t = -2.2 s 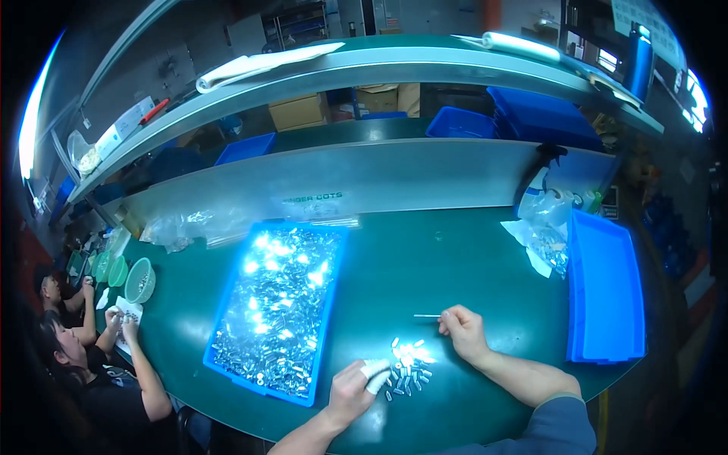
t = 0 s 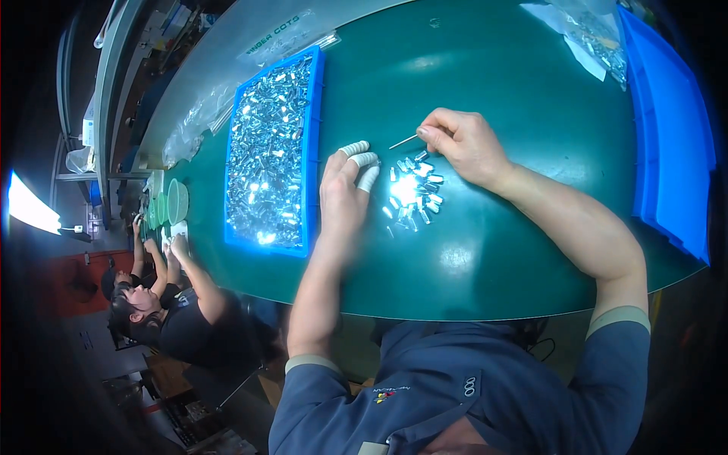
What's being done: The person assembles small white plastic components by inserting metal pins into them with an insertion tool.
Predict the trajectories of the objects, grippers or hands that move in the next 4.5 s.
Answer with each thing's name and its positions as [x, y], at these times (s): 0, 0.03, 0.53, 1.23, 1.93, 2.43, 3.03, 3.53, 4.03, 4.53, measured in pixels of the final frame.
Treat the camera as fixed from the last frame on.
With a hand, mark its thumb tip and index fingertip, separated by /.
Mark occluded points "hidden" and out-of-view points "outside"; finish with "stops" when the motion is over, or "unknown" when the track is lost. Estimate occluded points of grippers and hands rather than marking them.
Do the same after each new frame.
thin metal pin tool: [408, 140] [408, 141] [408, 155] [406, 162] [412, 133] [407, 137] [399, 168] [411, 173] [407, 181] [414, 128]
small shiny metal sleeve: [374, 160] [376, 160] [392, 164] [399, 167] hidden hidden hidden hidden hidden hidden
small shiny metal sleeve: hidden hidden hidden hidden hidden hidden [373, 175] [390, 181] [393, 186] hidden
left hand: [376, 170]/[372, 154] [377, 170]/[373, 155] [394, 172]/[390, 160] [399, 173]/[393, 164] [301, 203]/[291, 192] [394, 196]/[397, 182] [368, 181]/[366, 166] [387, 190]/[385, 175] [393, 192]/[394, 181] [261, 206]/[253, 199]
right hand: [422, 130]/[425, 136] [422, 132]/[425, 137] [419, 142]/[426, 152] [410, 159]/[425, 174] [429, 127]/[429, 137] [424, 133]/[424, 142] [417, 161]/[417, 167] [424, 165]/[427, 176] [412, 183]/[425, 202] [431, 130]/[436, 151]

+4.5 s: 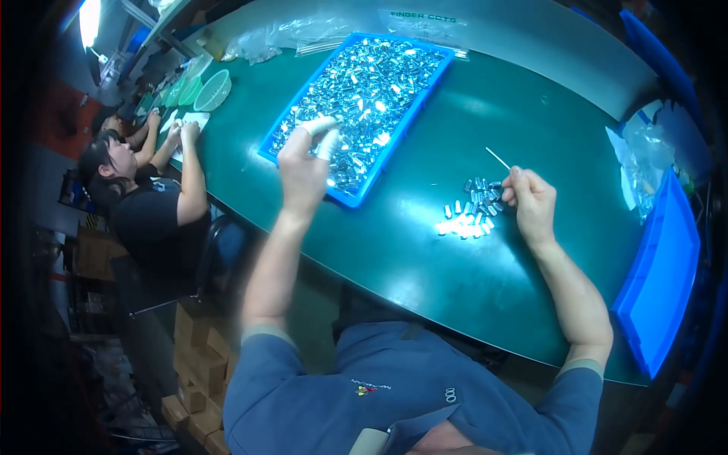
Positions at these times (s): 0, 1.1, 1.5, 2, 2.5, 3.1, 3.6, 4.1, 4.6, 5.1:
thin metal pin tool: [500, 160] [459, 190] [462, 191] [465, 195] [463, 191] [480, 170] [457, 201] [461, 211] [469, 188] [491, 164]
small shiny metal sleeve: hidden [420, 192] [437, 180] [451, 192] [439, 185] hidden hidden hidden hidden hidden
small shiny metal sleeve: hidden hidden hidden hidden hidden hidden [437, 200] [449, 210] hidden hidden
left hand: [340, 136]/[337, 125] [423, 199]/[423, 182] [435, 180]/[439, 170] [448, 198]/[450, 186] [433, 189]/[434, 179] [435, 211]/[438, 192] [437, 206]/[435, 192] [448, 219]/[449, 204] [424, 185]/[421, 176] [430, 190]/[435, 176]
right hand: [514, 170]/[504, 186] [479, 198]/[479, 206] [476, 200]/[476, 206] [477, 202]/[476, 207] [485, 192]/[479, 213] [497, 174]/[488, 194] [474, 205]/[476, 217] [463, 215]/[468, 223] [488, 191]/[483, 209] [507, 167]/[497, 186]

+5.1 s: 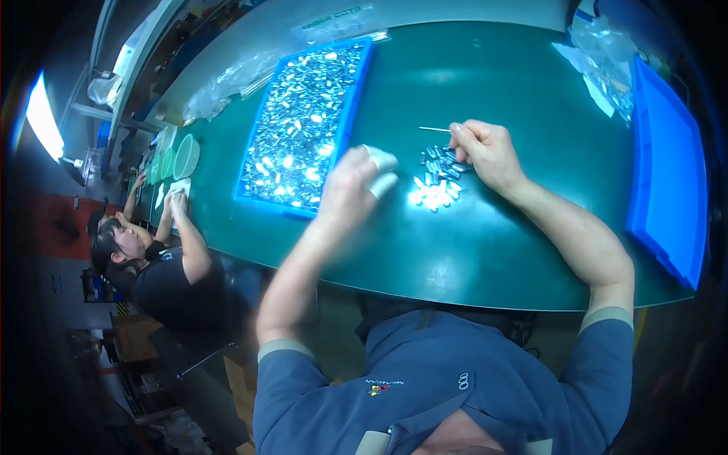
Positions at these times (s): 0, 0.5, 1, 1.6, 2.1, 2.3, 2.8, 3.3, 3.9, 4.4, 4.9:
thin metal pin tool: [438, 130] [415, 163] [416, 163] [418, 176] [428, 145] [432, 136] [432, 135] [418, 165] [418, 188] [415, 184] hidden
small shiny metal sleeve: hidden [389, 168] [392, 164] [413, 176] [365, 163] hidden hidden hidden hidden hidden hidden
small shiny metal sleeve: hidden hidden hidden hidden hidden hidden hidden [401, 171] [409, 190] [407, 184] hidden
left hand: [387, 177]/[386, 163] [390, 174]/[387, 164] [387, 166]/[387, 156] [411, 180]/[405, 170] [363, 167]/[356, 160] [291, 142]/[284, 138] [377, 179]/[376, 165] [404, 179]/[397, 170] [411, 197]/[404, 188] [407, 191]/[402, 180] [418, 185]/[414, 177]
right hand: [454, 126]/[454, 148] [434, 156]/[439, 173] [435, 161]/[438, 171] [426, 173]/[432, 188] [446, 139]/[444, 166] [449, 129]/[448, 156] [451, 129]/[450, 155] [435, 159]/[441, 171] [423, 193]/[430, 192] [419, 183]/[425, 193] [433, 177]/[436, 179]

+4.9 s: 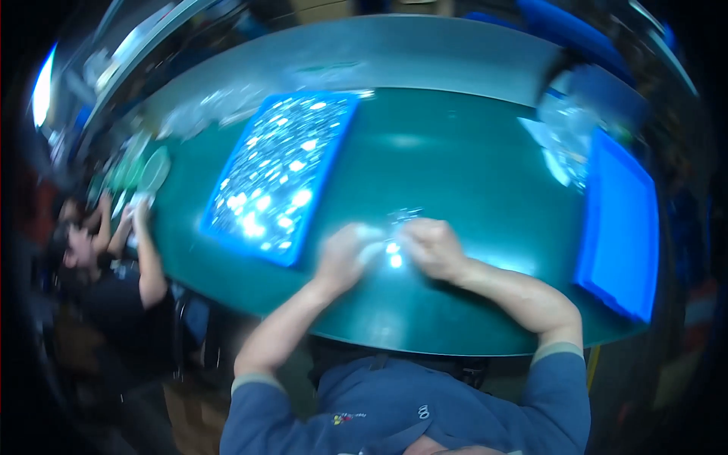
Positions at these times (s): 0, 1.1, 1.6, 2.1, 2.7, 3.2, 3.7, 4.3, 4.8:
thin metal pin tool: hidden [416, 182] [416, 190] [414, 189] [425, 185] [407, 185] [386, 211] [380, 218] [375, 225]
left hand: [382, 245]/[379, 237] [387, 255]/[389, 234] [384, 262]/[382, 248] [380, 251]/[376, 237] [379, 224]/[376, 218] [374, 219]/[371, 210] [364, 220]/[362, 207] [368, 227]/[369, 218] [365, 232]/[365, 222]
right hand: [397, 239]/[398, 241] [433, 182]/[428, 202] [432, 188]/[427, 207] [431, 188]/[428, 205] [439, 185]/[437, 200] [422, 185]/[421, 199] [403, 203]/[404, 214] [400, 215]/[400, 215] [381, 227]/[386, 226]

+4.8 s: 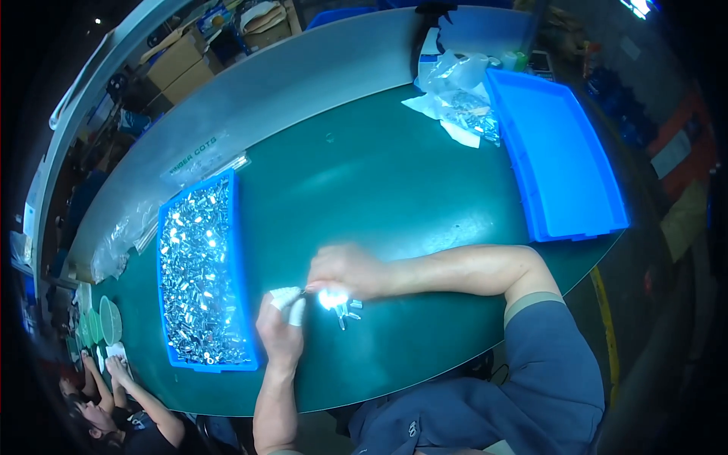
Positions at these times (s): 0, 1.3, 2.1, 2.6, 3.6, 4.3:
thin metal pin tool: [306, 291] [309, 229] [303, 255] [307, 270] [313, 284] [307, 253]
left hand: [302, 300]/[296, 293] [249, 296]/[241, 283] [304, 294]/[295, 286] [296, 289]/[289, 285] [311, 294]/[303, 290] [263, 330]/[252, 323]
right hand: [312, 291]/[317, 286] [320, 218]/[330, 237] [315, 245]/[322, 253] [319, 263]/[322, 261] [315, 277]/[334, 284] [316, 239]/[328, 256]

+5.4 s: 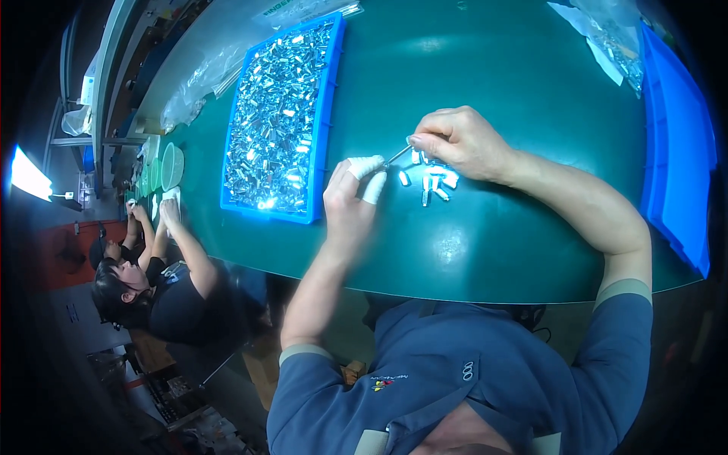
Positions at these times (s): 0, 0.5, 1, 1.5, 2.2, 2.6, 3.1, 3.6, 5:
thin metal pin tool: [402, 152] [406, 160] [404, 167] [407, 171] [411, 141] [414, 123] [401, 153] [409, 164] [419, 110]
small shiny metal sleeve: [386, 166] [396, 169] [398, 173] [398, 180] hidden hidden hidden hidden hidden
small shiny metal sleeve: hidden hidden hidden hidden hidden hidden [384, 161] [403, 167] hidden
left hand: [382, 173]/[380, 160] [391, 176]/[387, 164] [400, 181]/[394, 167] [397, 188]/[392, 176] [264, 149]/[254, 138] [408, 191]/[405, 170] [386, 170]/[380, 162] [404, 173]/[395, 166] [414, 171]/[409, 156]
right hand: [415, 144]/[423, 148] [417, 151]/[422, 151] [413, 164]/[421, 163] [410, 157]/[427, 175] [420, 119]/[434, 149] [426, 106]/[436, 135] [417, 143]/[426, 153] [417, 164]/[427, 161] [433, 99]/[438, 128]

